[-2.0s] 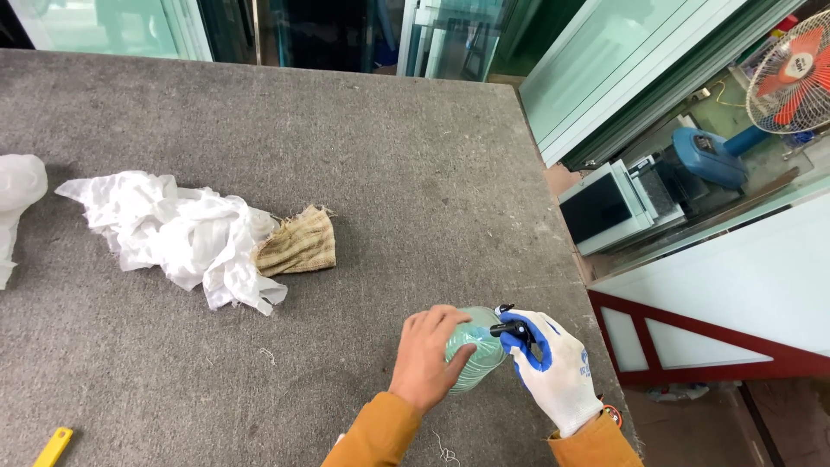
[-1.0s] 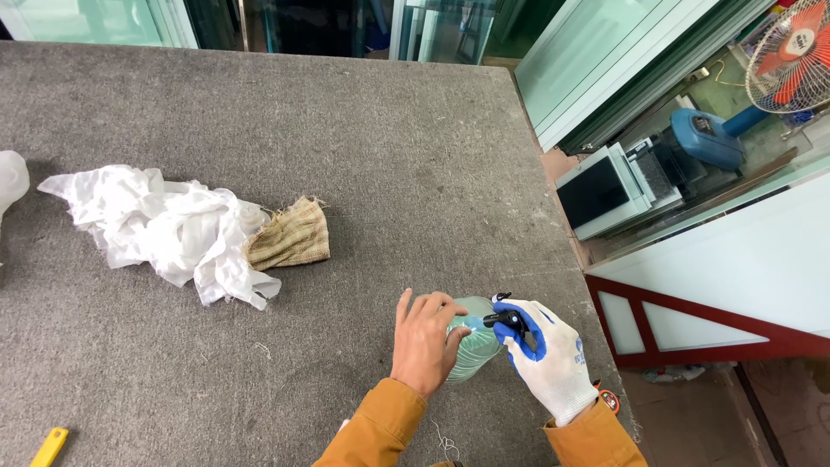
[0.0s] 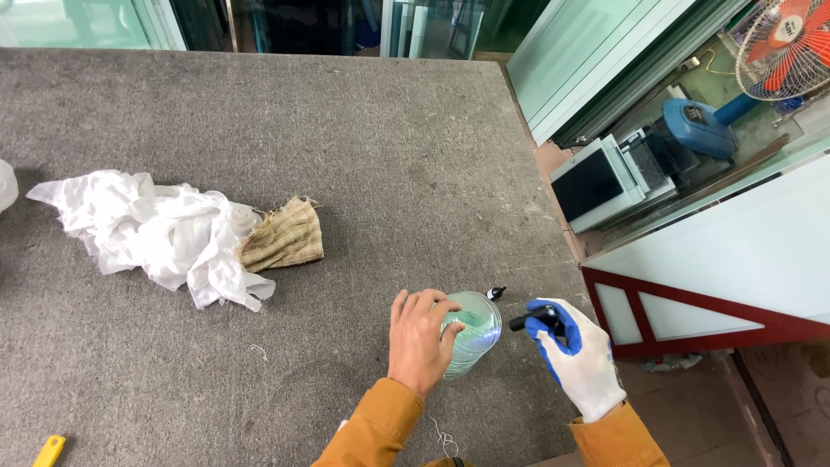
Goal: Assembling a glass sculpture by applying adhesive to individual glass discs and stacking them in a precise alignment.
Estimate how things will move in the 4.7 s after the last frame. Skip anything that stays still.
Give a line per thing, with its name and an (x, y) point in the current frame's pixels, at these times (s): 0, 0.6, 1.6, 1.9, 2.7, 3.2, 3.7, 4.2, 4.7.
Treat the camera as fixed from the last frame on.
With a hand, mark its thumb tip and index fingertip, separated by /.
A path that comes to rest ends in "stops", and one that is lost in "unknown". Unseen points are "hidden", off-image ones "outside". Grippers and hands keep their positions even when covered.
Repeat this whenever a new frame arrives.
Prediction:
black UV flashlight: (532, 318) (500, 313) (503, 314) (506, 317) (516, 325) (498, 318) (500, 313) (491, 311) (490, 310)
black bottle cap: hidden hidden hidden hidden (383, 405) (375, 402) (373, 381) (403, 377) (401, 384)
left hand: (461, 324)/(459, 310) (462, 325)/(458, 310) (463, 326)/(459, 312) (459, 320)/(456, 308) (383, 413)/(379, 398) (376, 408)/(379, 401) (372, 386)/(378, 380) (408, 384)/(409, 371) (407, 388)/(408, 378)
right hand: (535, 329)/(529, 309) (513, 335)/(495, 301) (502, 323)/(499, 303) (509, 326)/(502, 303) (527, 345)/(516, 313) (495, 327)/(493, 305) (497, 324)/(495, 303) (487, 322)/(485, 304) (485, 321)/(483, 302)

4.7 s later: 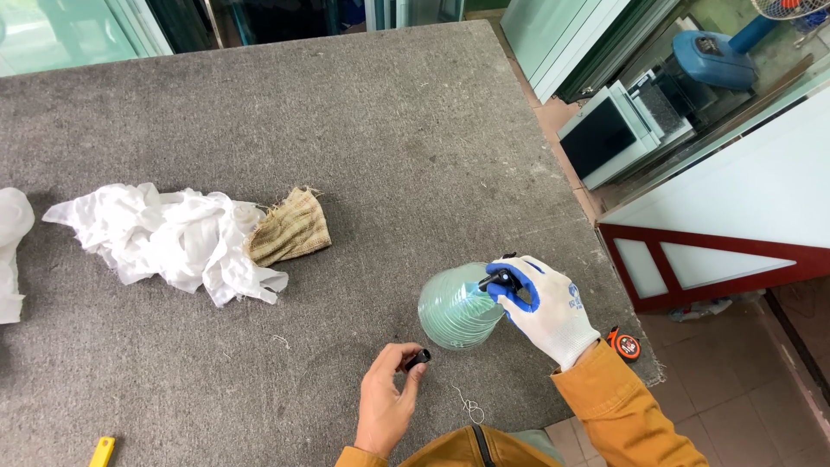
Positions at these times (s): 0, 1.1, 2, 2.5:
black bottle cap: (416, 359) (424, 364) (380, 397) (367, 404)
left hand: (422, 362)/(423, 353) (431, 367)/(432, 359) (379, 389)/(385, 403) (361, 392)/(365, 419)
right hand: (492, 289)/(488, 271) (492, 294)/(483, 272) (526, 381)/(543, 347) (507, 420)/(525, 382)

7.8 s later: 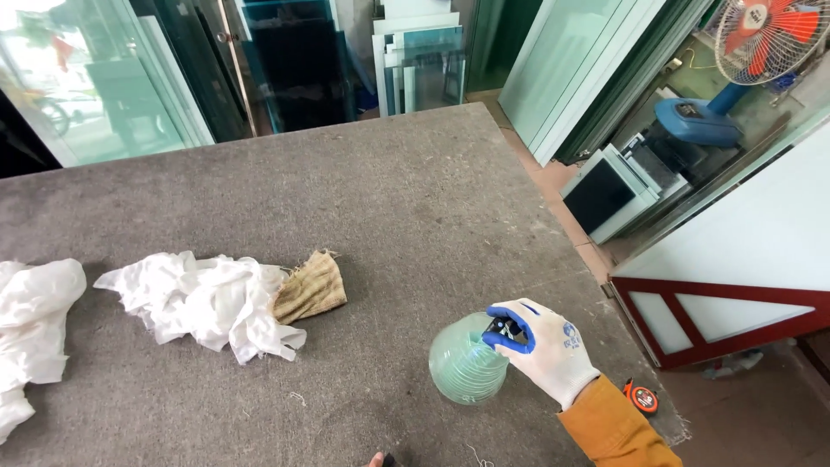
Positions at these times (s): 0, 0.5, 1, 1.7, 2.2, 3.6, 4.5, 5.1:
black UV flashlight: (502, 328) (494, 329) (490, 327) (489, 325) (488, 324) (497, 401) (551, 413) (520, 377)
black bottle cap: hidden hidden (385, 462) (384, 461) (384, 462) (450, 409) (424, 419) outside
right hand: (485, 339)/(489, 313) (483, 338)/(488, 313) (484, 337)/(486, 311) (482, 338)/(486, 311) (481, 339)/(487, 310) (532, 358)/(499, 346) (554, 393)/(550, 393) (566, 388)/(568, 369)

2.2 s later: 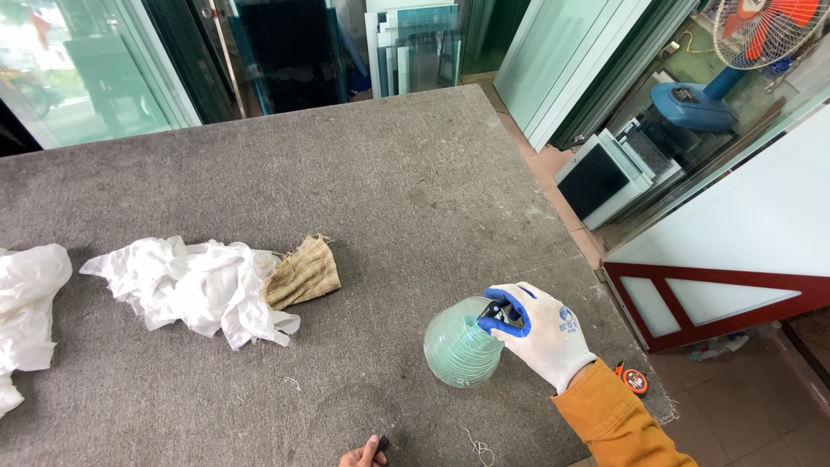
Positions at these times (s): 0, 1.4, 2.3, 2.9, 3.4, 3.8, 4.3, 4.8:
black UV flashlight: (494, 310) (508, 382) (548, 396) (517, 364) stops
small black glue bottle: hidden (506, 298) (506, 298) (506, 298) (506, 298) (509, 299) (547, 334) (533, 387)
black bottle cap: (381, 444) (450, 398) (424, 403) (380, 445) (397, 436) (449, 393) (507, 344) (513, 380)
left hand: (376, 434)/(385, 461) (452, 399)/(445, 410) (417, 408)/(424, 428) (373, 454)/outside (391, 453)/(395, 458) (434, 411)/(442, 409) (483, 369)/(486, 360) (488, 397)/(491, 380)
right hand: (481, 324)/(487, 295) (533, 343)/(500, 331) (549, 376)/(545, 376) (561, 372)/(563, 353) (521, 362)/(521, 341) (500, 314)/(513, 293) (532, 358)/(526, 327) (528, 403)/(511, 366)

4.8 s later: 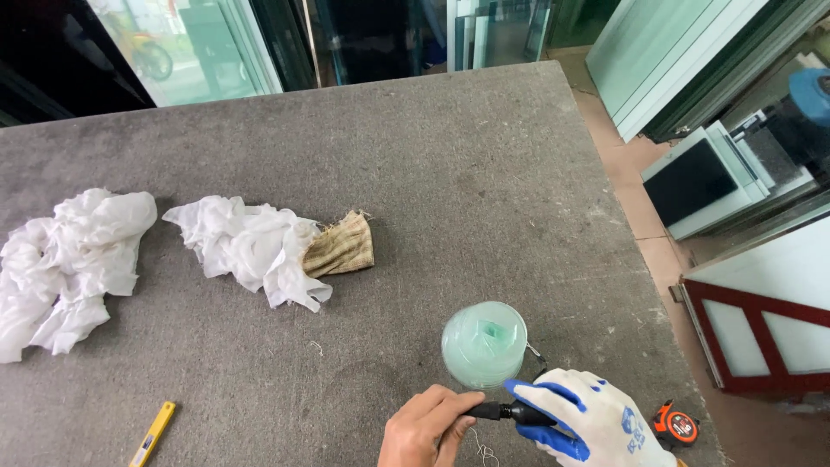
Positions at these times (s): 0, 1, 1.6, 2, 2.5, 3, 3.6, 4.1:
small black glue bottle: (529, 414) (469, 436) (450, 445) (449, 438) (355, 367) (359, 372) (370, 361) (370, 361)
black bottle cap: (485, 410) (413, 437) (409, 433) (432, 426) (345, 367) (352, 369) (361, 361) (361, 361)
orange and black tape measure: (677, 425) (677, 425) (677, 425) (677, 425) (670, 409) (643, 417) (560, 416) (559, 418)
left hand: (474, 414)/(482, 397) (424, 429)/(434, 416) (412, 432)/(421, 420) (423, 425)/(427, 419) (347, 373)/(347, 370) (364, 371)/(346, 368) (500, 339)/(486, 324) (481, 354)/(454, 344)
right hand: (528, 428)/(514, 384) (488, 456)/(488, 396) (473, 440)/(474, 435) (465, 433)/(455, 443) (641, 401)/(680, 386) (647, 395)/(647, 383) (550, 409)/(540, 366) (541, 427)/(545, 360)

